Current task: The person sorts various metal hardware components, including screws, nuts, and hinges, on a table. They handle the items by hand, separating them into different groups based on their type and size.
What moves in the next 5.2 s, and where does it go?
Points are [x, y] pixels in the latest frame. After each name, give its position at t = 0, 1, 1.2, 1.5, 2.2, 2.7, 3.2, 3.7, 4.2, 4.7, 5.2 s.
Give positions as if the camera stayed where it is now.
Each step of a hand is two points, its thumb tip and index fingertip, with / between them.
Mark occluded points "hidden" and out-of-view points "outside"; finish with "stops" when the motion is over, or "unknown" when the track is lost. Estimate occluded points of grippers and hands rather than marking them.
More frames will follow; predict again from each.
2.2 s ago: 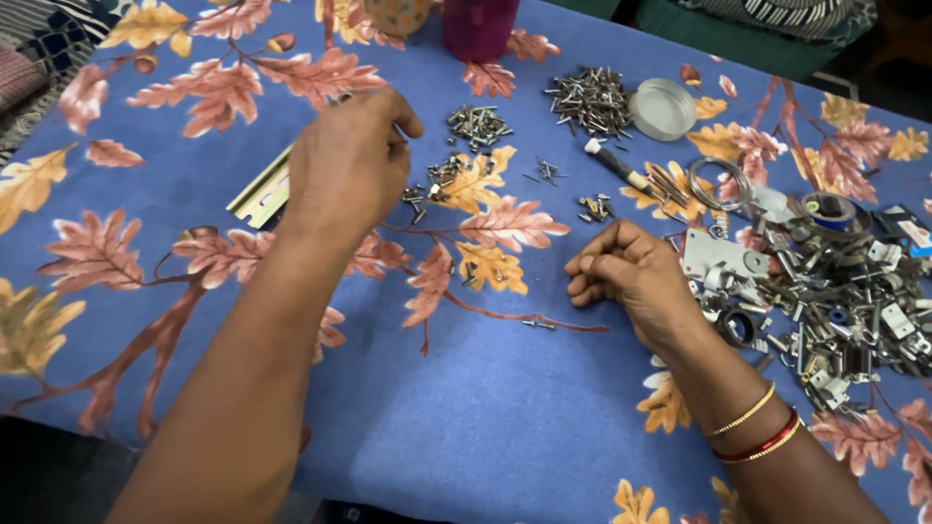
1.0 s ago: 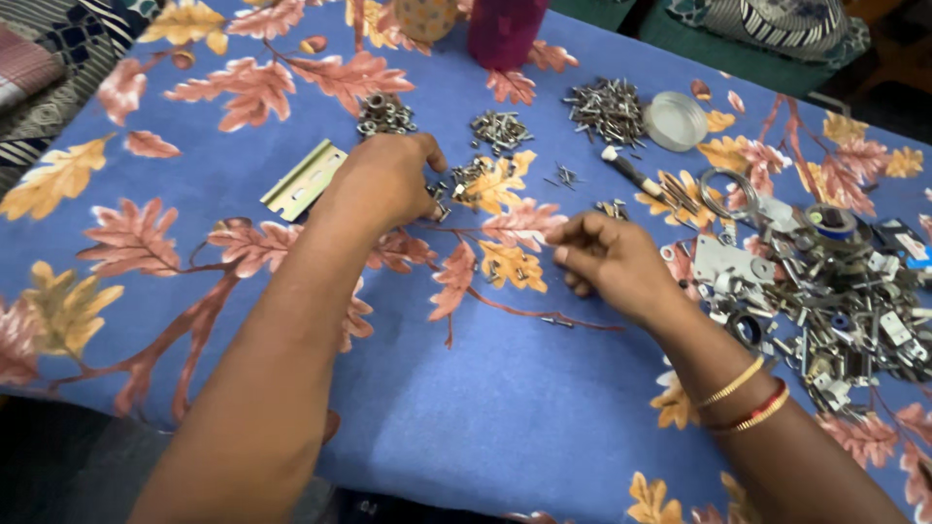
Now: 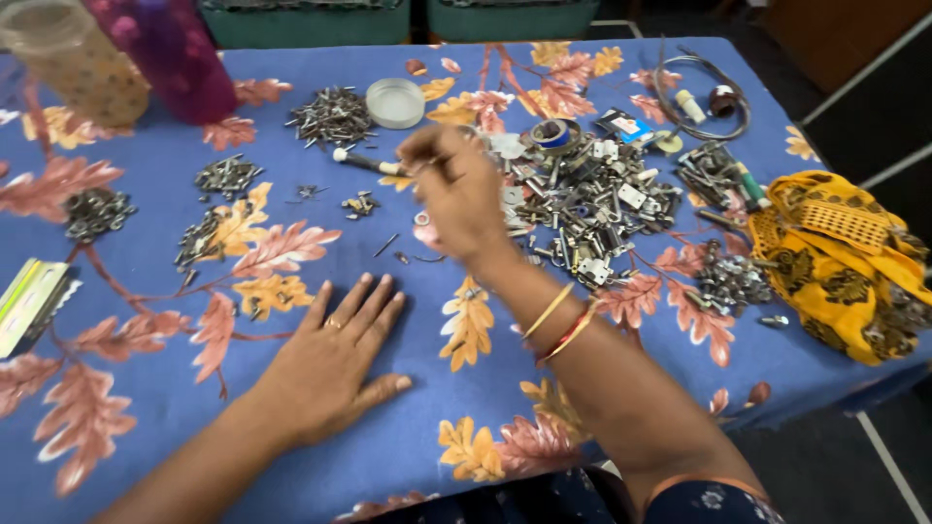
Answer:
left hand: [409, 377]/[393, 289] [403, 265]/[373, 219] [399, 255]/[388, 245] [385, 235]/[380, 231] [384, 243]/[381, 238] [402, 264]/[404, 257] [394, 242]/[400, 224] [354, 226]/[350, 206] [382, 245]/[383, 227] [394, 257]/[391, 227] [441, 319]/[443, 251]
right hand: [420, 165]/[406, 154] [489, 116]/[488, 104] [459, 147]/[455, 143] [421, 224]/[415, 214] [397, 211]/[400, 204] [371, 102]/[370, 93] [457, 194]/[453, 186] [407, 231]/[406, 223] [446, 227]/[430, 207] [459, 226]/[440, 208] [563, 190]/[563, 160]

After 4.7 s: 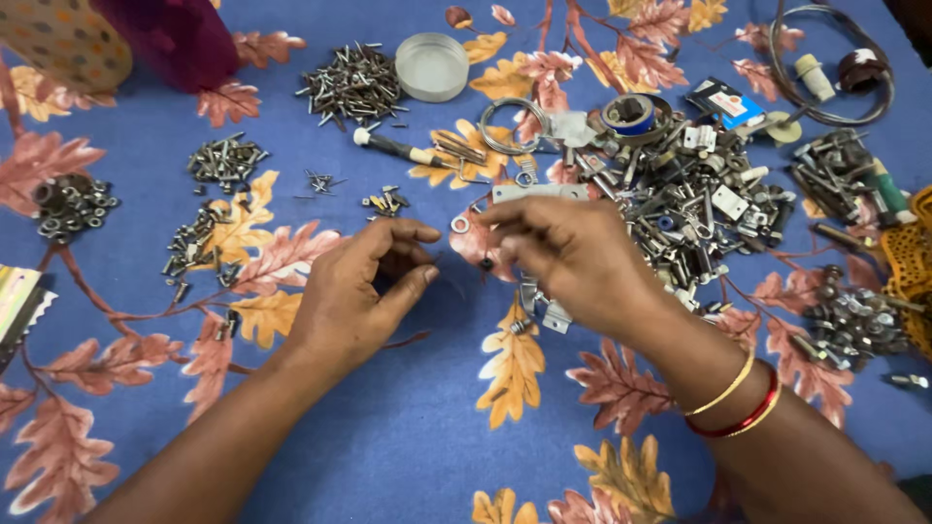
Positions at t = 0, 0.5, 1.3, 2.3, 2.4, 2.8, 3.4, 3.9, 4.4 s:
steel mixer blade: [530, 274] [530, 274] hidden [488, 293] [482, 291] [462, 292] [431, 294] [403, 295] [410, 251]
left hand: [429, 278]/[427, 240] [481, 353]/[487, 270] [464, 344]/[479, 271] [459, 305]/[469, 272] [467, 297]/[478, 282] [487, 335]/[489, 287] [437, 265]/[455, 237] [430, 266]/[433, 254] [451, 301]/[437, 281]
right hand: [510, 248]/[488, 224] [641, 199]/[645, 160] [540, 238]/[537, 203] [562, 278]/[550, 253] [548, 269]/[543, 249] [549, 275]/[540, 263] [563, 246]/[547, 236] [492, 276]/[479, 255] [477, 286]/[465, 270]

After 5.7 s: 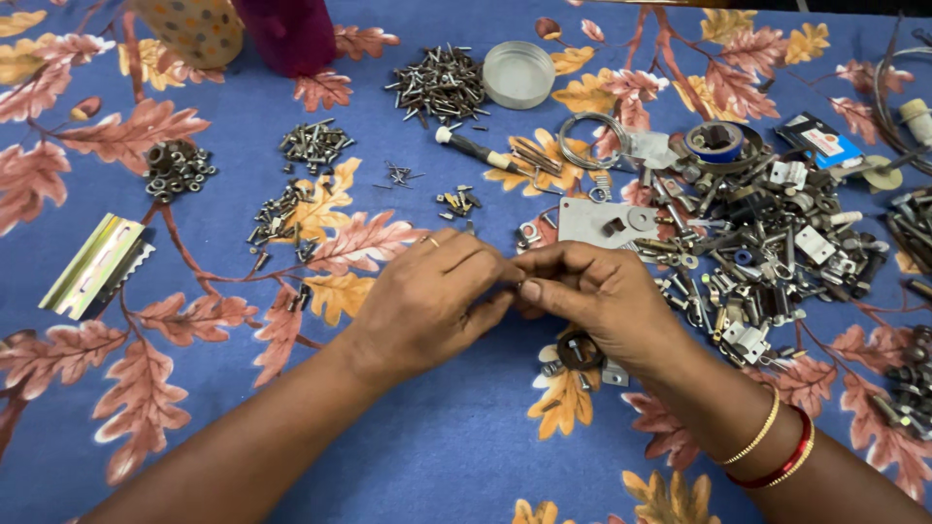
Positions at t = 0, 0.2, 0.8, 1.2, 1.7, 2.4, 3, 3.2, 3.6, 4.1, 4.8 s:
small dark nut: [517, 287] [517, 289] [547, 288] hidden hidden hidden hidden hidden hidden hidden hidden
left hand: [506, 300]/[505, 276] [508, 303]/[508, 277] [519, 314]/[538, 261] [372, 218]/[365, 186] [209, 186]/[141, 130] [183, 166]/[190, 152] [192, 168]/[185, 149] [186, 170]/[187, 148] [182, 181]/[178, 161] [171, 163]/[166, 148] [166, 191]/[171, 162]
right hand: [528, 289]/[513, 266] [531, 288]/[514, 273] [568, 282]/[545, 270] [527, 270]/[519, 244] [223, 185]/[191, 146] [218, 148]/[184, 130] [227, 148]/[211, 127] [215, 156]/[191, 136] [216, 176]/[189, 147] [214, 155]/[214, 143] [216, 199]/[199, 165]

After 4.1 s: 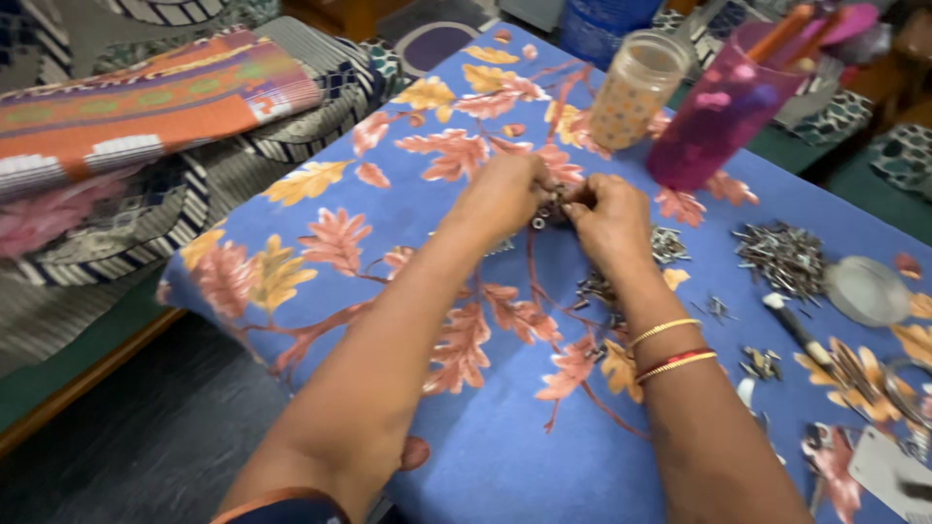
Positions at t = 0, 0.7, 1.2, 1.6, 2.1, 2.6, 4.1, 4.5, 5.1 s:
left hand: [539, 196]/[541, 184] [525, 212]/[541, 196] [525, 233]/[538, 190] [560, 215]/[555, 174] [705, 238]/[673, 232] outside outside outside outside
right hand: [570, 207]/[576, 200] [556, 239]/[563, 210] [589, 208]/[587, 193] [629, 195]/[626, 174] outside outside outside outside outside

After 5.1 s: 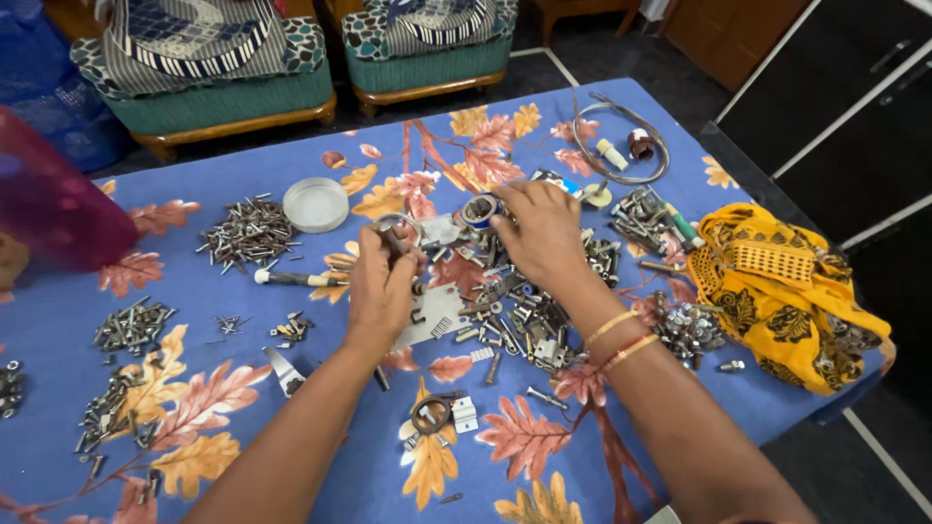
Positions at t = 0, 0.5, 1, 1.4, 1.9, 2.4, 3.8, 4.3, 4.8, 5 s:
blue tape roll: [479, 211] [468, 243] [460, 248] [453, 250] [412, 243] [449, 279] stops
long steel bolt: [390, 243] [405, 252] [419, 262] [410, 253] [375, 245] [407, 260] [405, 247] [437, 273] [434, 267] [460, 253]
left hand: [410, 250]/[401, 236] [420, 251]/[415, 248] [448, 270]/[423, 232] [444, 260]/[434, 242] [404, 235]/[403, 226] [440, 257]/[438, 232] [402, 257]/[413, 241] [422, 255]/[418, 235] [431, 271]/[419, 260] [431, 273]/[426, 254]
right hand: [496, 222]/[498, 192] [488, 244]/[478, 200] [479, 247]/[465, 204] [483, 238]/[467, 194] [457, 281]/[464, 264] [477, 239]/[475, 225] [677, 219]/[684, 201] [610, 205]/[606, 190] [442, 295]/[436, 268] [466, 275]/[458, 251]

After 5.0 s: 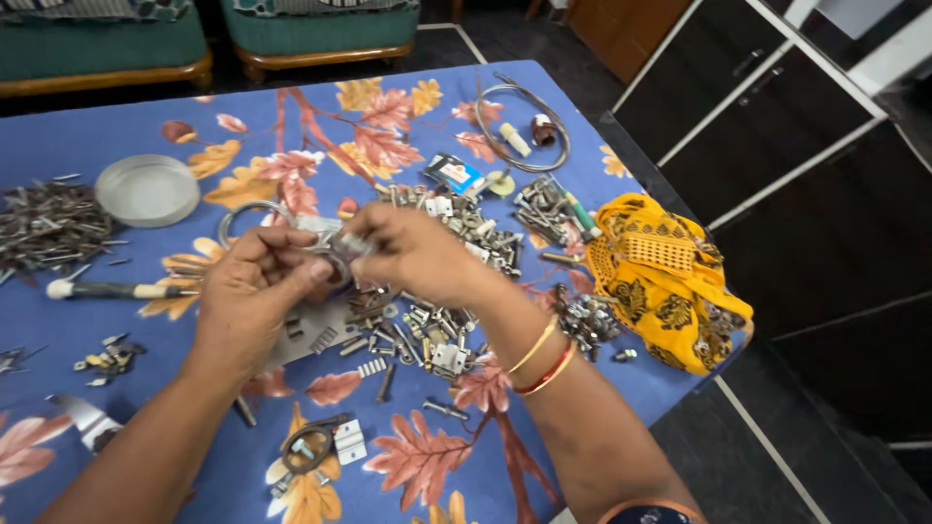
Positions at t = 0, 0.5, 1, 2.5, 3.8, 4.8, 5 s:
long steel bolt: [349, 245] [570, 196] hidden hidden hidden hidden hidden
left hand: [315, 268]/[308, 245] [317, 268]/[314, 256] [320, 268]/[316, 259] [338, 279]/[334, 270] [342, 283]/[338, 274] [365, 305]/[358, 286] [361, 300]/[352, 293]
right hand: [356, 269]/[347, 241] [568, 204]/[572, 189] [572, 201]/[575, 193] [464, 261]/[469, 231] [458, 277]/[456, 242] [415, 255]/[416, 232] [413, 301]/[414, 282]

